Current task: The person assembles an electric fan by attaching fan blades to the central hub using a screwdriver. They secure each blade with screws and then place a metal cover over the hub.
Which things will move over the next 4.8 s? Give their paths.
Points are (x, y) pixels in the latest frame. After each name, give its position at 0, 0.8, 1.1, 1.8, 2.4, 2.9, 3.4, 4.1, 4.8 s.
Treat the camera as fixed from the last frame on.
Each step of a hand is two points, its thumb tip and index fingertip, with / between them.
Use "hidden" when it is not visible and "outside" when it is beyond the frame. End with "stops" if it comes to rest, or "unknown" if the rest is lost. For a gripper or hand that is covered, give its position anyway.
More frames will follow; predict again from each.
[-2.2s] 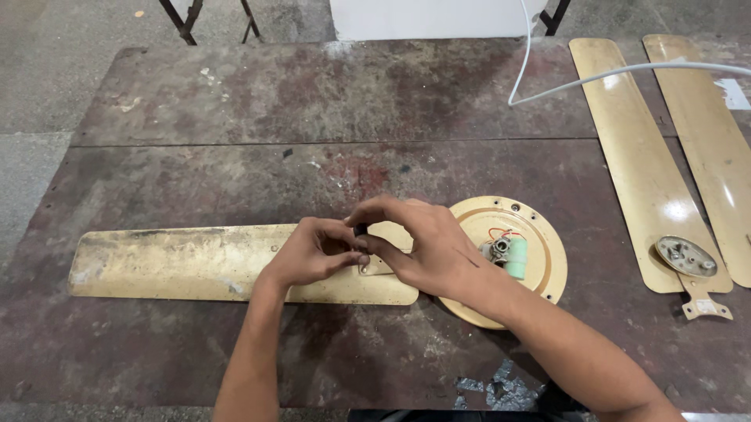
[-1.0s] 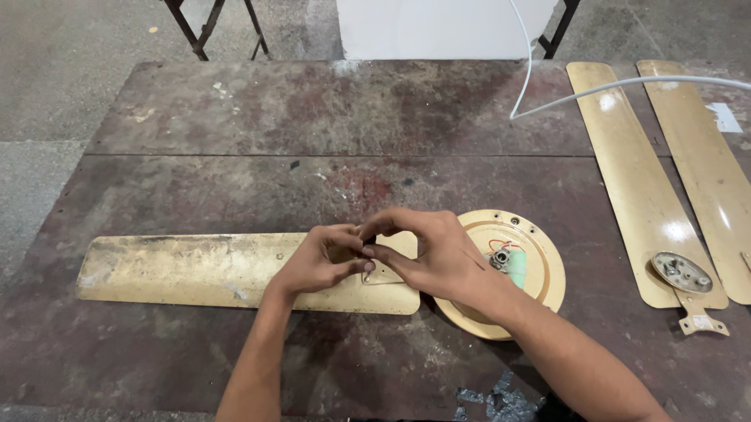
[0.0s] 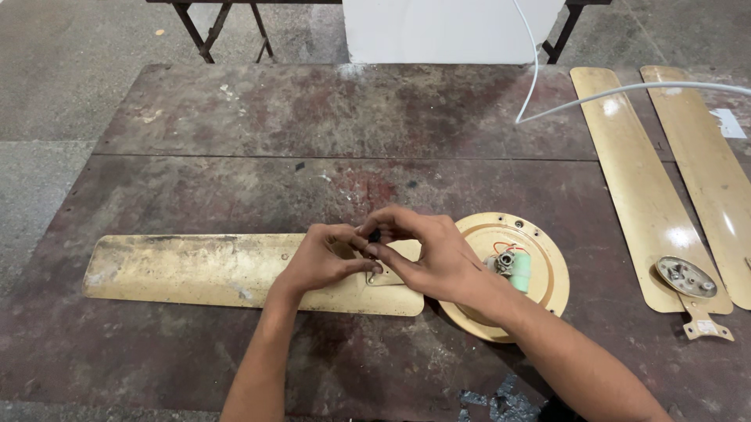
black-handled screwdriver: (374, 237) (383, 246) (409, 236) (551, 193) (562, 206) (548, 210) (531, 214) (500, 228) (487, 228)
left hand: (376, 265)/(373, 253) (372, 277)/(369, 264) (374, 276)/(373, 264) (368, 272)/(351, 263) (359, 267)/(361, 257) (371, 272)/(362, 260) (371, 276)/(363, 271) (378, 267)/(356, 263) (379, 258)/(358, 270)
right hand: (374, 253)/(364, 228) (381, 258)/(371, 237) (413, 232)/(408, 209) (563, 180)/(572, 154) (573, 186)/(578, 162) (551, 191)/(551, 170) (533, 196)/(531, 174) (501, 212)/(495, 191) (487, 213)/(479, 194)

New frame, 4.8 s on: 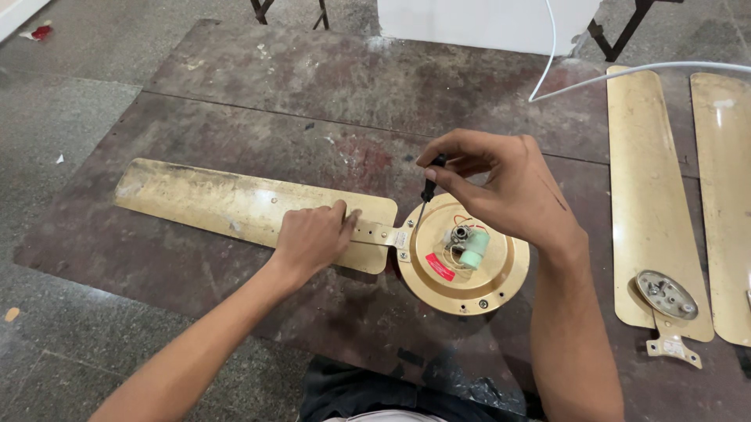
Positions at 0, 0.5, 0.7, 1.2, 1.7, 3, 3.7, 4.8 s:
black-handled screwdriver: (428, 189) (418, 194) (413, 191) (399, 306) (380, 321) (378, 312) (366, 310) (432, 334)
oval metal cover: hidden hidden hidden hidden hidden hidden (343, 255) (362, 263)
cream fan blade: (252, 211) (252, 211) (252, 211) (252, 211) (255, 216) (258, 212) (260, 170) (283, 173)
round cream fan motor hub: (462, 254) (462, 254) (462, 254) (462, 254) (462, 254) (462, 254) (458, 258) (443, 262)
left hand: (354, 217)/(335, 226) (352, 234)/(344, 229) (358, 238)/(342, 227) (360, 238)/(337, 226) (358, 234)/(339, 231) (347, 227)/(337, 226) (309, 262)/(312, 278) (344, 310)/(358, 288)
right hand: (430, 174)/(425, 155) (416, 179)/(412, 162) (414, 170)/(403, 154) (374, 252)/(378, 265) (367, 267)/(370, 276) (368, 254)/(371, 280) (368, 255)/(361, 260) (401, 276)/(390, 269)

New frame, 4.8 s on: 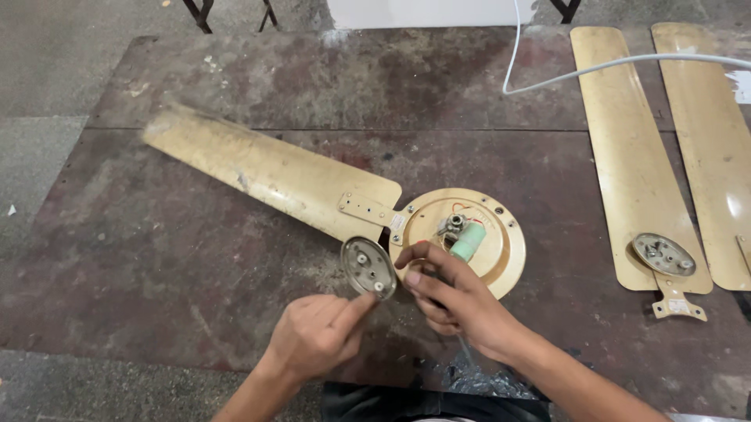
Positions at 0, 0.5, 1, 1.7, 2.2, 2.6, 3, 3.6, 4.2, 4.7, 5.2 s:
black-handled screwdriver: (455, 328) (522, 273) (559, 284) (489, 331) (519, 336) (547, 341) (563, 350) (563, 350) (556, 325) (560, 325) (548, 320)
oval metal cover: (368, 267) (478, 270) (525, 291) (447, 351) (453, 346) (452, 344) (452, 347) (449, 351) stops
left hand: (358, 318)/(369, 294) (472, 313)/(483, 291) (503, 292)/(508, 277) (413, 331)/(420, 326) (449, 346)/(453, 345) (459, 352)/(461, 340) (455, 379)/(441, 323) (457, 382)/(442, 327) (454, 379)/(438, 323) stops
right hand: (414, 275)/(400, 268) (488, 268)/(484, 275) (527, 292)/(502, 279) (472, 357)/(458, 332) (474, 357)/(466, 336) (484, 358)/(477, 341) (489, 367)/(483, 353) (498, 374)/(476, 350) (465, 365)/(477, 333) (470, 368)/(481, 340) (464, 361)/(485, 343)

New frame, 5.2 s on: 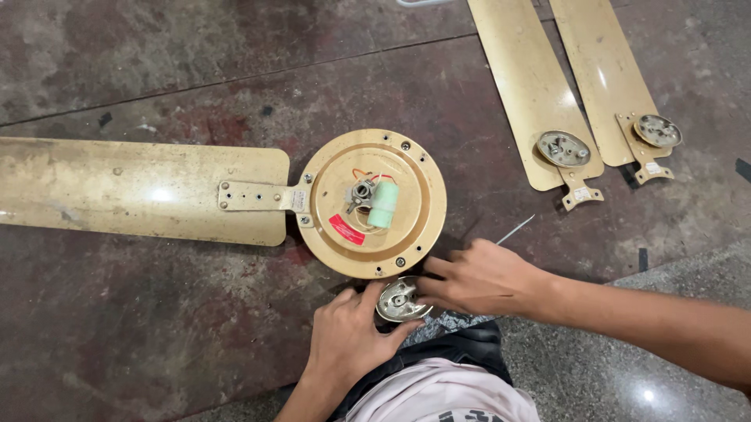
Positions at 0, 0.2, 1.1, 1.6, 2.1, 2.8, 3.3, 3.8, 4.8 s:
black-handled screwdriver: (493, 246) (493, 244) (488, 247) (488, 245) (483, 247) (415, 170) (406, 128) (406, 133) (412, 137)
oval metal cover: (404, 300) (403, 298) (401, 297) (402, 296) (397, 306) (353, 187) (355, 136) stops
left hand: (417, 325)/(387, 277) (416, 323)/(386, 276) (416, 322)/(385, 274) (417, 321)/(383, 278) (394, 296)/(380, 277) (294, 217)/(307, 194) (305, 118)/(310, 103) (293, 123)/(287, 104) (351, 146)/(336, 136)
right hand: (425, 308)/(440, 284) (427, 309)/(438, 280) (427, 303)/(435, 284) (423, 299)/(435, 283) (417, 295)/(425, 279) (377, 174)/(392, 164) (375, 122)/(390, 124) (374, 125)/(392, 130) (376, 125)/(393, 131)

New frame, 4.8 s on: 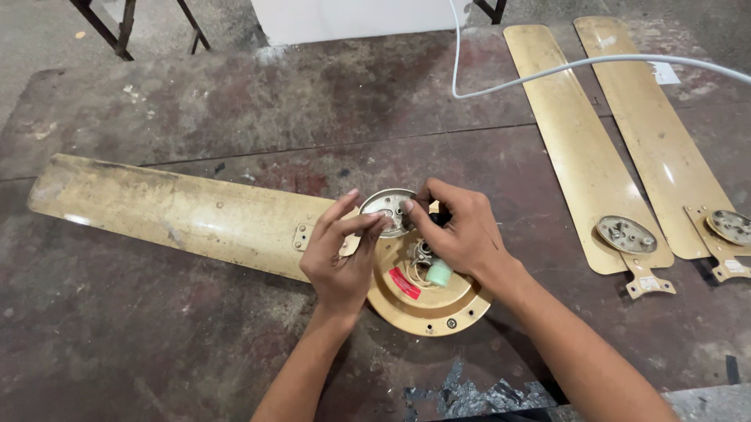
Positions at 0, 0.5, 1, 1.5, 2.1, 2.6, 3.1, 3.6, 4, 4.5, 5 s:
oval metal cover: (390, 213) (393, 203) (401, 195) (392, 199) (391, 205) (389, 207) (384, 207) (385, 206) (386, 205) (388, 204) (394, 207)
left hand: (383, 222)/(370, 213) (379, 218)/(380, 198) (377, 218)/(379, 200) (379, 217)/(376, 201) (379, 221)/(379, 200) (378, 222)/(382, 199) (377, 217)/(367, 202) (377, 222)/(370, 201) (381, 224)/(375, 201) (387, 222)/(375, 199) (385, 220)/(381, 202)
right hand: (408, 204)/(426, 210) (413, 197)/(426, 197) (416, 198)/(422, 187) (415, 204)/(417, 188) (412, 212)/(413, 195) (411, 209)/(413, 193) (407, 209)/(408, 195) (410, 206)/(410, 190) (412, 205)/(411, 190) (413, 203)/(413, 190) (407, 207)/(403, 190)

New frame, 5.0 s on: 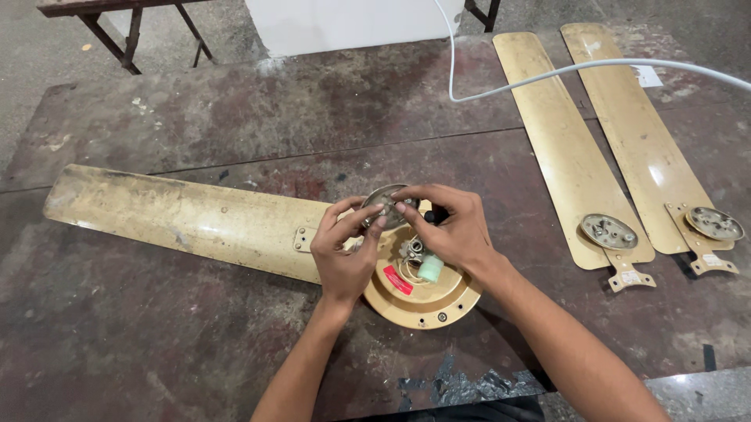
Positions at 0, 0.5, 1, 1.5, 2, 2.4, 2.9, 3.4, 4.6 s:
black-handled screwdriver: (435, 216) (433, 217) (436, 215) (438, 214) (492, 215) (553, 281) (544, 238) (367, 198) (342, 209)
oval metal cover: (388, 207) (382, 211) (383, 214) (388, 213) (436, 218) (520, 298) (516, 319) (516, 319) hidden
left hand: (381, 221)/(376, 203) (381, 217)/(369, 204) (385, 220)/(374, 204) (383, 224)/(378, 200) (406, 241)/(401, 209) (420, 248)/(423, 220) (396, 233)/(397, 208) (350, 226)/(356, 214) (361, 237)/(355, 227)
right hand: (400, 208)/(397, 192) (397, 212)/(395, 201) (397, 214)/(399, 204) (400, 211)/(403, 201) (449, 217)/(451, 191) (520, 289)/(511, 266) (504, 243)/(497, 228) (354, 213)/(348, 198) (334, 216)/(330, 197)

